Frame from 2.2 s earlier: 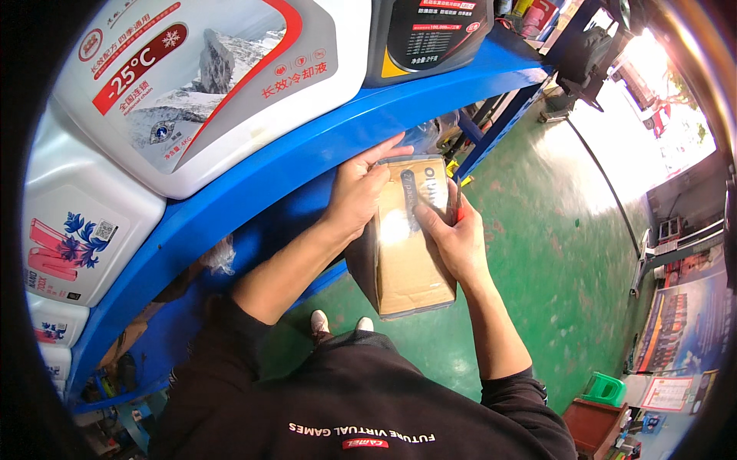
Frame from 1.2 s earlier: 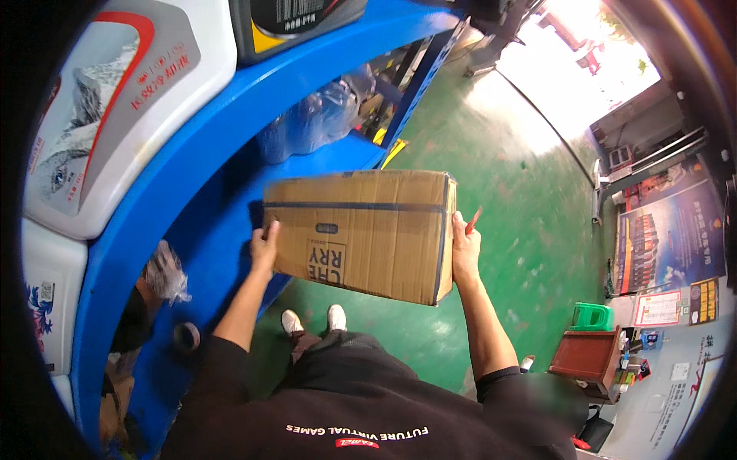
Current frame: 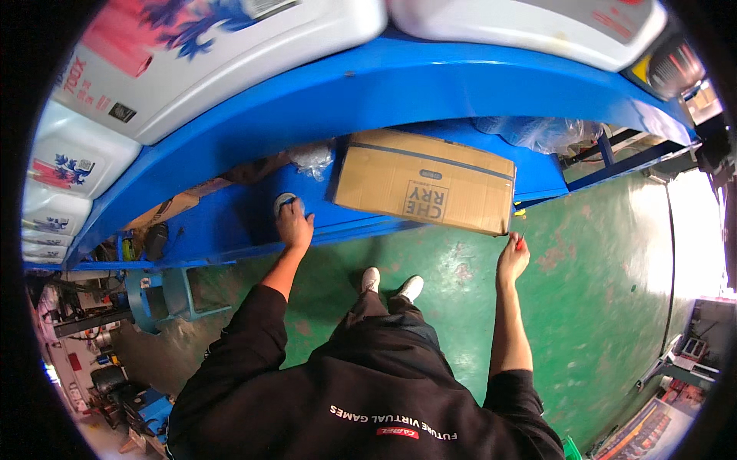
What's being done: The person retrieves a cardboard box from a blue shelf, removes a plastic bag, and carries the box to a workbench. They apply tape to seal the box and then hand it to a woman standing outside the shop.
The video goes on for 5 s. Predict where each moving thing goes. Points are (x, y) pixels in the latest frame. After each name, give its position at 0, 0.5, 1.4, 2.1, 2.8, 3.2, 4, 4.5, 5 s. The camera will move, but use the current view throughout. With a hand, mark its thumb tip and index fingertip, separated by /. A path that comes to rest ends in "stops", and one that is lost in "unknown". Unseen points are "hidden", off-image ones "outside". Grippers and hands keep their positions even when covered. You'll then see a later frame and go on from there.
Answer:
roll of clear packing tape: (286, 206) (282, 205) (341, 260) (425, 324) (477, 375) (484, 392) (469, 413) (459, 408) (451, 402)
small red-handled cutter: (518, 243) (417, 265) (385, 291) (439, 343) (448, 389) (482, 387) (476, 403) (470, 403) (469, 400)
left hand: (312, 217)/(297, 197) (301, 212)/(294, 193) (346, 291)/(355, 293) (397, 332)/(408, 334) (439, 366)/(466, 329) (465, 366)/(478, 350) (449, 388)/(457, 386) (436, 389)/(445, 385) (430, 387)/(439, 386)
right hand: (512, 232)/(508, 241) (408, 262)/(410, 261) (368, 283)/(377, 258) (425, 328)/(437, 314) (450, 373)/(469, 365) (467, 374)/(488, 362) (448, 402)/(459, 379) (441, 403)/(452, 379) (436, 401)/(446, 377)

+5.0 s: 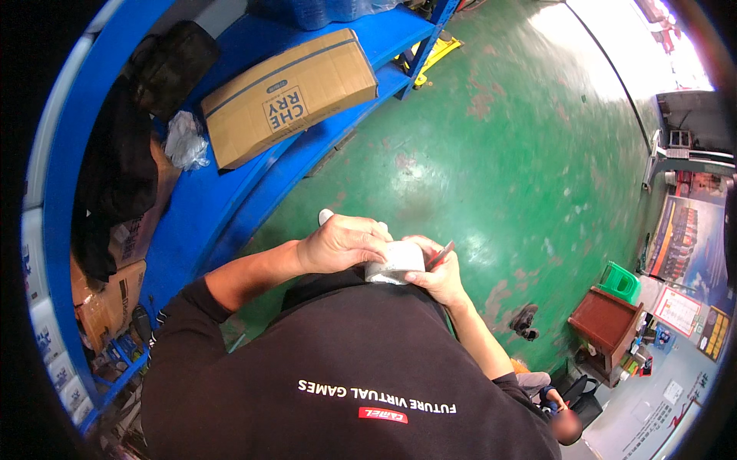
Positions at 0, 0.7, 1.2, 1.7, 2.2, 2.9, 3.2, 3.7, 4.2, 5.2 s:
roll of clear packing tape: (395, 262) (374, 258) (363, 252) (336, 244) (305, 235) (279, 211) (300, 193) (386, 136) (374, 109) (396, 84)
small red-handled cutter: (440, 256) (421, 248) (411, 242) (384, 229) (350, 215) (317, 175) (335, 159) (416, 110) (413, 86) (366, 43)
left hand: (380, 265)/(386, 257) (359, 253)/(364, 245) (348, 244)/(345, 234) (320, 236)/(317, 232) (291, 227)/(287, 223) (255, 200)/(258, 189) (283, 189)/(278, 178) (359, 128)/(364, 102) (369, 86)/(367, 82) (394, 73)/(385, 76)
right hand: (401, 277)/(399, 246) (382, 271)/(384, 234) (371, 264)/(371, 232) (346, 254)/(345, 221) (314, 241)/(316, 211) (291, 207)/(295, 184) (309, 186)/(309, 170) (403, 124)/(379, 120) (386, 101)/(382, 89) (368, 47)/(360, 43)

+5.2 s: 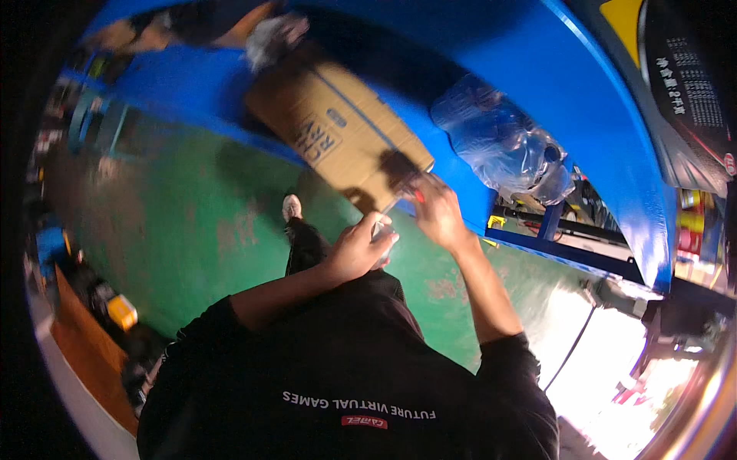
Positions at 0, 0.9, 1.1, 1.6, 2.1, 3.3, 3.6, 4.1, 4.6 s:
roll of clear packing tape: (382, 242) (408, 219) (401, 214) (390, 199) (391, 194) (386, 197) (385, 209) (430, 188) (422, 176)
small red-handled cutter: (416, 194) (371, 180) (374, 156) (374, 169) (373, 168) (385, 176) (410, 179) (440, 156) (410, 124)
left hand: (392, 236)/(388, 225) (395, 205)/(391, 201) (392, 203)/(388, 201) (378, 188)/(371, 185) (378, 183)/(375, 186) (373, 187)/(373, 183) (378, 202)/(380, 200) (433, 186)/(413, 172) (413, 166)/(418, 166)
right hand: (413, 198)/(414, 189) (374, 183)/(365, 170) (370, 173)/(370, 149) (372, 186)/(373, 170) (372, 186)/(373, 165) (394, 177)/(397, 173) (412, 182)/(414, 176) (428, 157)/(430, 157) (408, 131)/(404, 119)

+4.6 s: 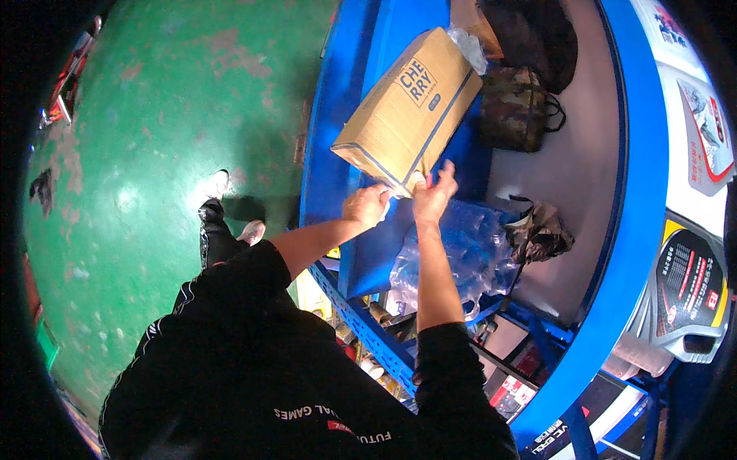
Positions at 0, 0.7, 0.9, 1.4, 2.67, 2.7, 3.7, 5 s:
brown CHERRY cardboard box: (408, 110) (410, 106) (410, 107) (408, 110) (411, 110) (411, 112) (397, 103) (232, 264)
roll of clear packing tape: (379, 207) (368, 211) (371, 210) (372, 206) (210, 169) (219, 161) (404, 12) (283, 146)
small red-handled cutter: (427, 176) (405, 191) (406, 196) (393, 196) (403, 203) (402, 203) hidden (181, 366)
left hand: (389, 193)/(386, 199) (383, 190)/(377, 196) (383, 189)/(385, 194) (381, 186)/(380, 189) (227, 149)/(227, 150) (237, 144)/(236, 143) (414, 20)/(420, 12) (282, 162)/(291, 150)
right hand: (418, 177)/(430, 169) (387, 185)/(408, 191) (395, 191)/(409, 194) (396, 202)/(399, 204) (404, 192)/(403, 192) (400, 190)/(396, 191) (378, 168)/(351, 169) (180, 360)/(197, 356)

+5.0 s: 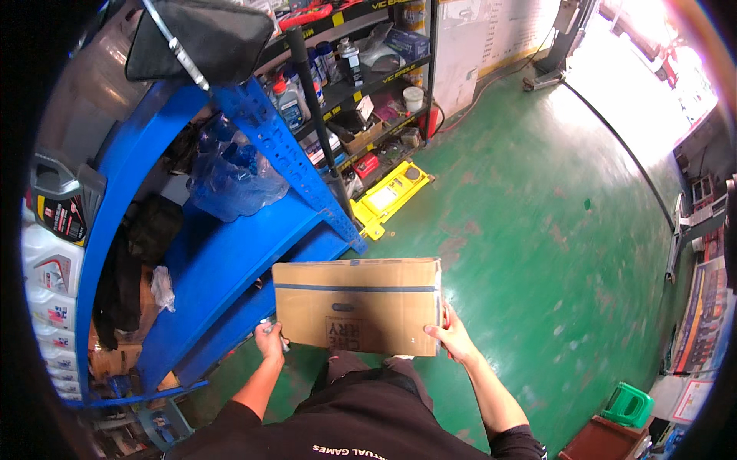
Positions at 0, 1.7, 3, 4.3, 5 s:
brown CHERRY cardboard box: (357, 306) (507, 201) (627, 104) (634, 71) (638, 54)
roll of clear packing tape: (269, 330) (457, 261) hidden (615, 67) (621, 58)
small red-handled cutter: (443, 319) (588, 180) (662, 104) (649, 72) hidden
left hand: (277, 323)/(269, 323) (437, 246)/(444, 245) (598, 93)/(601, 95) (615, 65)/(616, 67) (621, 57)/(620, 57)
right hand: (423, 329)/(434, 303) (581, 203)/(576, 158) (655, 105)/(660, 98) (646, 69)/(649, 73) (645, 57)/(647, 60)

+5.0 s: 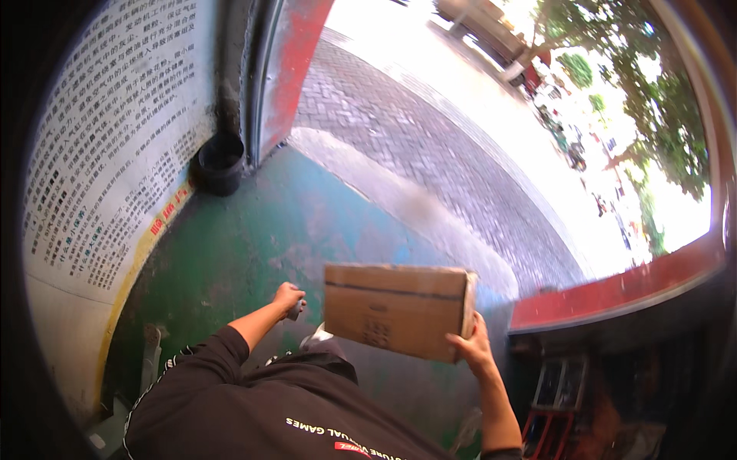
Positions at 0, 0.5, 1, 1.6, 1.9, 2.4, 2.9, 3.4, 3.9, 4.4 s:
brown CHERRY cardboard box: (397, 310) (468, 189) (431, 107) (376, 54) (351, 35) (303, 10) outside outside outside outside
roll of clear packing tape: (295, 308) (267, 245) (320, 93) (309, 95) (284, 30) (276, 44) (212, 13) (219, 17) (173, 2) (178, 8)
small red-handled cutter: hidden hidden hidden hidden (358, 31) (309, 6) outside outside outside outside
left hand: (302, 292)/(298, 291) (269, 236)/(259, 237) (325, 93)/(321, 93) (306, 89)/(302, 91) (287, 31)/(284, 31) (271, 45)/(269, 46) (214, 13)/(212, 13) (214, 19)/(214, 20) (174, 2)/(173, 3) (177, 8)/(177, 9)
right hand: (446, 338)/(468, 310) (481, 189)/(488, 168) (444, 106)/(458, 104) (383, 54)/(390, 47) (358, 35)/(363, 30) (311, 8)/(311, 4) outside outside outside outside

